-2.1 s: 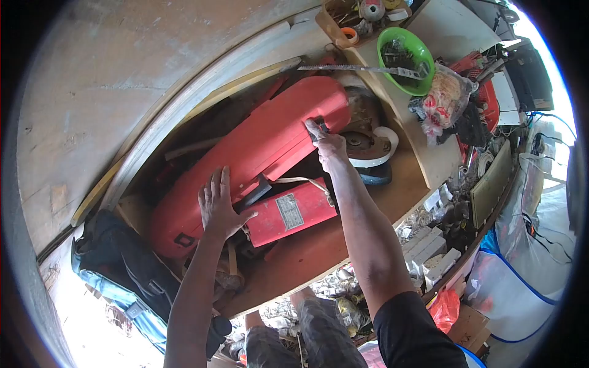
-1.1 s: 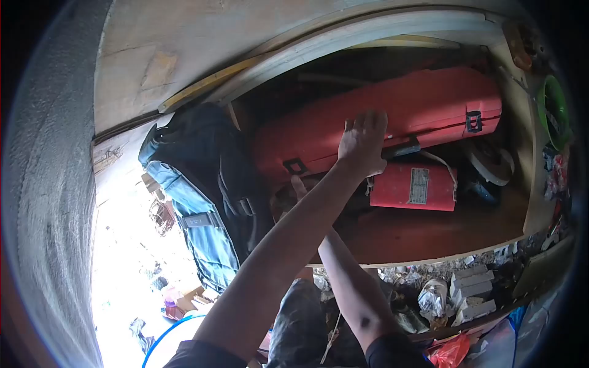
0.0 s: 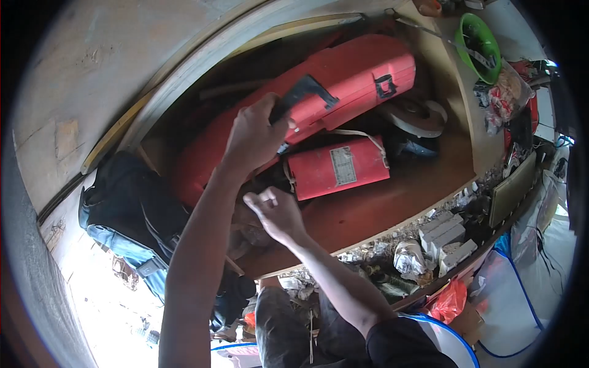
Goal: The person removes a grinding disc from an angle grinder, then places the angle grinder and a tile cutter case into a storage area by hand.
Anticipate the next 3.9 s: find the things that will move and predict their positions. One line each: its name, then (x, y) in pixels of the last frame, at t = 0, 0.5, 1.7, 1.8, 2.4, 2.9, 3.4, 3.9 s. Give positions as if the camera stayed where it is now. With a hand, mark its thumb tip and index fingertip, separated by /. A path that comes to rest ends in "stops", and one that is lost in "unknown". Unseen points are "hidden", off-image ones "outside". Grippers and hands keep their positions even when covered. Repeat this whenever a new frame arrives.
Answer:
long red plastic tile cutter case: (287, 109) (295, 106) (308, 106) (306, 102) (285, 98) (277, 98) (269, 99) (276, 99)
black plastic case handle: (302, 90) (274, 100) (270, 80) (268, 81) (254, 64) (250, 61) (247, 64) (263, 84)
left hand: (285, 114)/(281, 113) (272, 130)/(257, 116) (262, 106)/(255, 85) (262, 105)/(254, 85) (251, 89)/(240, 71) (245, 80)/(237, 67) (247, 77)/(235, 61) (257, 97)/(248, 72)
right hand: (248, 196)/(263, 207) (320, 137)/(323, 137) (314, 131)/(322, 126) (324, 119)/(332, 122) (338, 51)/(350, 53) (338, 50)/(349, 47) (333, 47)/(337, 48) (386, 77)/(383, 85)

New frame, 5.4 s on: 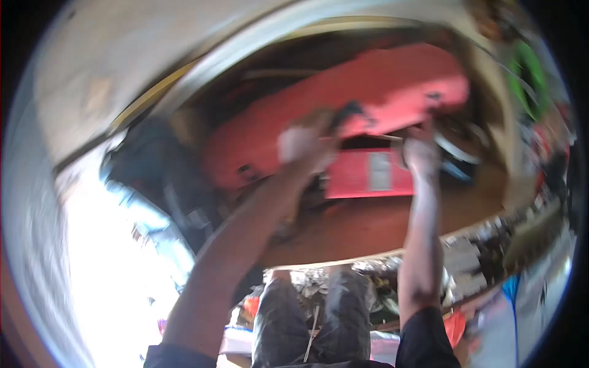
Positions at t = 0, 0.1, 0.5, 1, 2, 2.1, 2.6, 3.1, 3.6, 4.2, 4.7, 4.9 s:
long red plastic tile cutter case: (336, 99) (321, 103) (303, 115) (324, 111) (355, 110) (352, 109) (344, 107) (322, 77) (313, 80) (314, 78) (308, 81) (304, 79)
round grinding disc: (408, 155) (383, 180) (335, 213) (286, 242) (364, 173) (362, 169) (358, 172) (350, 148) (339, 126) (301, 143) (296, 144) (302, 132)
black plastic case handle: (345, 112) (347, 111) (350, 117) (342, 118) (352, 158) (344, 158) (342, 155) (341, 124) (320, 108) (308, 113) (305, 91) (308, 83)
left hand: (338, 127)/(330, 117) (338, 126)/(330, 113) (339, 130)/(328, 109) (339, 133)/(328, 117) (335, 173)/(338, 146) (332, 174)/(325, 138) (313, 150)/(303, 110) (299, 99)/(282, 70) (289, 121)/(275, 65) (294, 112)/(275, 66) (298, 97)/(275, 70) (296, 96)/(276, 72)
right hand: (404, 134)/(406, 115) (385, 149)/(376, 148) (254, 216)/(259, 204) (283, 219)/(286, 213) (374, 143)/(367, 155) (372, 141)/(365, 152) (374, 141)/(361, 153) (368, 115)/(356, 129) (350, 92)/(340, 100) (326, 107)/(323, 110) (300, 100)/(311, 97) (304, 87)/(318, 94)

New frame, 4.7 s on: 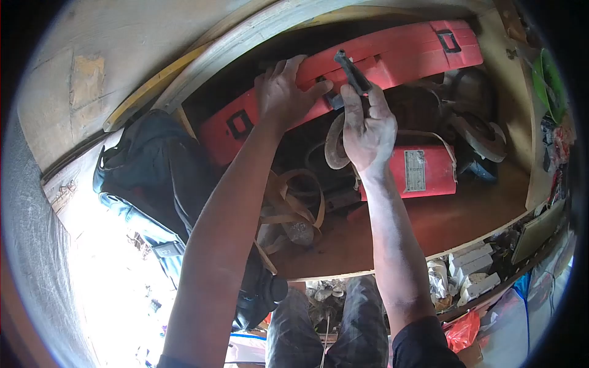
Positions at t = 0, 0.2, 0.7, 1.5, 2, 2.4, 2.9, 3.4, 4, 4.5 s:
long red plastic tile cutter case: (342, 72) (338, 69) (350, 71) (345, 69) (349, 72) (341, 79) (335, 81) (334, 89) (352, 91) (354, 95)
round grinding disc: (339, 143) (344, 129) (373, 116) (361, 129) (374, 163) (410, 159) (408, 152) (407, 143) (411, 142) (409, 161)
black plastic case handle: (350, 81) (352, 72) (355, 96) (348, 82) (360, 119) (372, 124) (371, 123) (367, 114) (369, 116) (371, 128)
left hand: (332, 89)/(303, 57) (331, 87)/(305, 59) (333, 91)/(307, 64) (314, 78)/(302, 60) (313, 82)/(303, 60) (312, 81)/(301, 61) (309, 82)/(302, 60) (312, 93)/(304, 65) (326, 121)/(311, 79) (332, 137)/(314, 85)
right hand: (346, 91)/(355, 88) (349, 76)/(361, 86) (382, 75)/(373, 98) (348, 72)/(365, 90) (383, 114)/(378, 139) (407, 122)/(399, 128) (399, 112)/(376, 125) (400, 110)/(397, 112) (397, 96)/(391, 115) (401, 113)/(390, 130)

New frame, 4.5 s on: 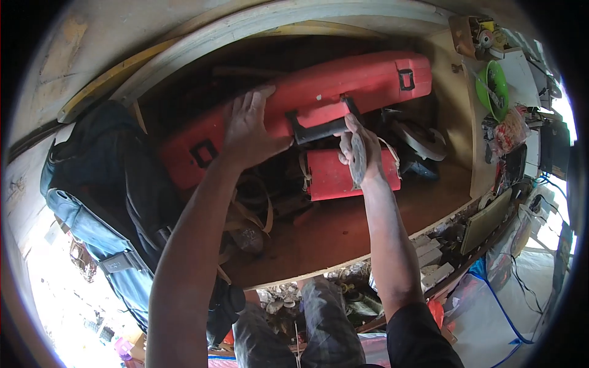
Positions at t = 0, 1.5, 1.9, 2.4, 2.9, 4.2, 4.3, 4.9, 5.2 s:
long red plastic tile cutter case: (308, 99) (317, 104) (303, 83) (302, 78) (322, 108) (321, 105) (324, 108) stops
round grinding disc: (358, 159) (358, 169) (356, 182) (362, 187) (391, 218) (389, 138) (398, 136) (398, 117) (403, 123)
black plastic case handle: (322, 131) (332, 147) (331, 154) (337, 158) (372, 193) (384, 124) (388, 129) (397, 110) (401, 109)
left hand: (284, 139)/(272, 88) (297, 151)/(286, 100) (286, 111)/(268, 66) (284, 98)/(265, 64) (291, 152)/(285, 121) (212, 169)/(222, 177) stops
right hand: (351, 116)/(339, 132) (357, 132)/(357, 164) (361, 142)/(353, 163) (362, 149)/(361, 168) (393, 186)/(389, 191) (399, 110)/(391, 115) (411, 112)/(402, 110) (410, 93)/(400, 104) (409, 98)/(404, 99)

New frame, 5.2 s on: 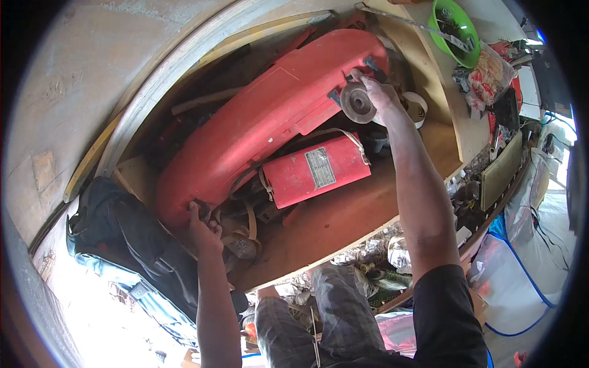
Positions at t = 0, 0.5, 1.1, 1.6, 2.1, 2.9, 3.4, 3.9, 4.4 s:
long red plastic tile cutter case: (265, 120) (263, 117) (258, 120) (256, 120) (257, 121) (256, 120) stops
round grinding disc: (358, 102) (313, 172) (283, 169) (272, 166) (281, 163) (297, 182) (317, 165) (339, 148) hidden
black plastic case handle: (352, 87) (311, 140) (278, 154) (273, 149) (279, 149) (273, 157) (274, 158) (279, 155) (274, 154)
left hand: (191, 203)/(198, 206) (194, 209)/(197, 210) (179, 203)/(182, 205) (180, 203)/(183, 203) (184, 198)/(182, 200) (201, 187)/(171, 194) (261, 173)/(240, 148) (250, 179)/(241, 148) (244, 165)/(236, 138)
right hand: (355, 74)/(354, 75) (300, 132)/(307, 135) (285, 133)/(285, 152) (277, 130)/(280, 154) (280, 135)/(286, 154) (279, 160)/(305, 164) (293, 154)/(287, 109) (315, 136)/(286, 107) (306, 125)/(286, 105)

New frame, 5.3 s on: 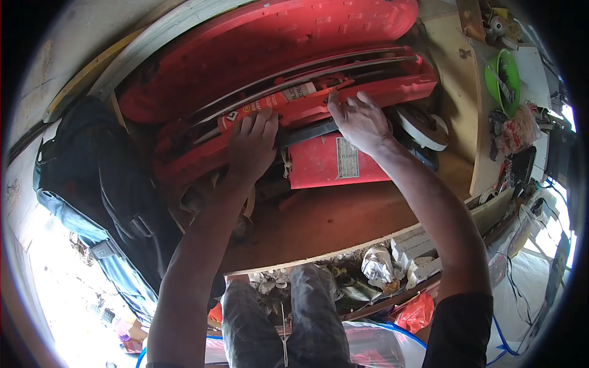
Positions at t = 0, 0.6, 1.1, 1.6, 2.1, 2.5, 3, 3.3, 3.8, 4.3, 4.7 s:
round grinding disc: hidden hidden hidden hidden hidden hidden hidden hidden hidden (358, 181) (454, 202)
left hand: (268, 139)/(275, 115) (269, 137)/(277, 121) (266, 136)/(271, 116) (270, 141)/(276, 122) (266, 125)/(263, 119) (239, 156)/(247, 164) (263, 152)/(226, 146) (269, 125)/(267, 128) (275, 118)/(261, 128) (275, 121)/(261, 129) (274, 114)/(267, 122)
right hand: (344, 117)/(336, 93) (353, 129)/(341, 94) (355, 128)/(339, 91) (352, 129)/(337, 96) (351, 128)/(340, 96) (354, 132)/(339, 94) (350, 123)/(334, 90) (348, 120)/(334, 91) (341, 119)/(333, 93) (339, 145)/(341, 110) (475, 178)/(472, 177)

